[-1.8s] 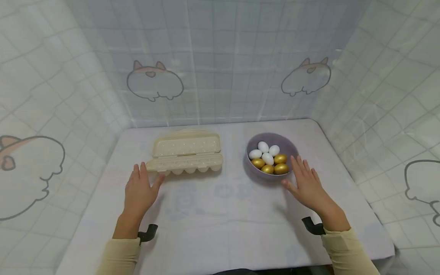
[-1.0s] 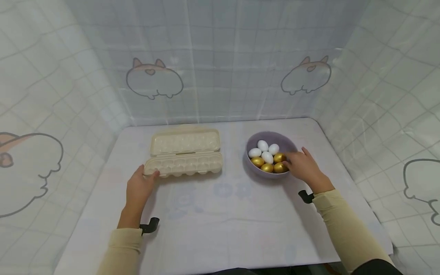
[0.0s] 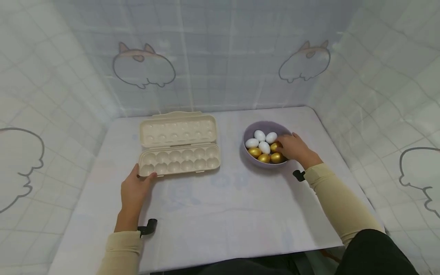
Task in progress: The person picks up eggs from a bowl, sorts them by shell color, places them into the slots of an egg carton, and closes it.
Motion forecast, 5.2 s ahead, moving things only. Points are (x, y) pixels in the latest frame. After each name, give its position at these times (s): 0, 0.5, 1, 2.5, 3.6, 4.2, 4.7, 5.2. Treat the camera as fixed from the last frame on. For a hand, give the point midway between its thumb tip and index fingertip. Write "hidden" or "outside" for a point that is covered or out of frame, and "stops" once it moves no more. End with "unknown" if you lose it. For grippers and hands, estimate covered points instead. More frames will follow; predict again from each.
golden egg: (275, 147) (274, 147) (271, 140) (235, 128) (206, 129) (194, 130) (182, 132) (167, 134)
right hand: (271, 147) (271, 148) (268, 140) (232, 129) (203, 129) (190, 130) (178, 132) (164, 134)

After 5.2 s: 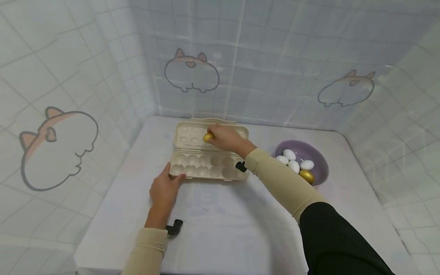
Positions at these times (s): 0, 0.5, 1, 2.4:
golden egg: (208, 137) (192, 143) (182, 152) (179, 157)
right hand: (201, 137) (184, 145) (176, 154) (172, 157)

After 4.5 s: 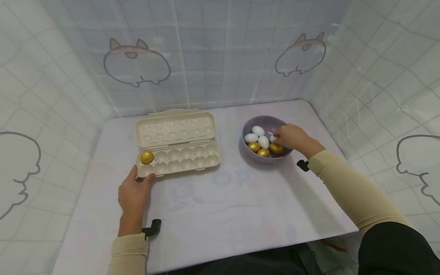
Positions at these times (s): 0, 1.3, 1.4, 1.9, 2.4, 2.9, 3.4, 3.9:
golden egg: (276, 148) (274, 147) (273, 144) (263, 130) (249, 124) (235, 121) (223, 121) (211, 122)
right hand: (269, 140) (269, 149) (269, 146) (257, 133) (243, 125) (229, 122) (217, 123) (205, 124)

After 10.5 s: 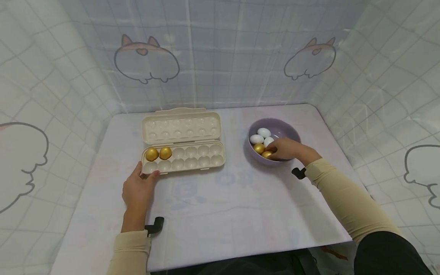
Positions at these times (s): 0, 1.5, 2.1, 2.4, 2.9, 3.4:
golden egg: (267, 154) (246, 131) (233, 129) (228, 128) (220, 127) (213, 129)
right hand: (262, 157) (241, 132) (227, 128) (223, 128) (215, 128) (208, 130)

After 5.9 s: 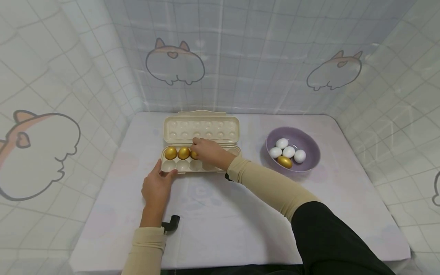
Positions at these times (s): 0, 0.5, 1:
right hand: (188, 155) (188, 152) (202, 140)

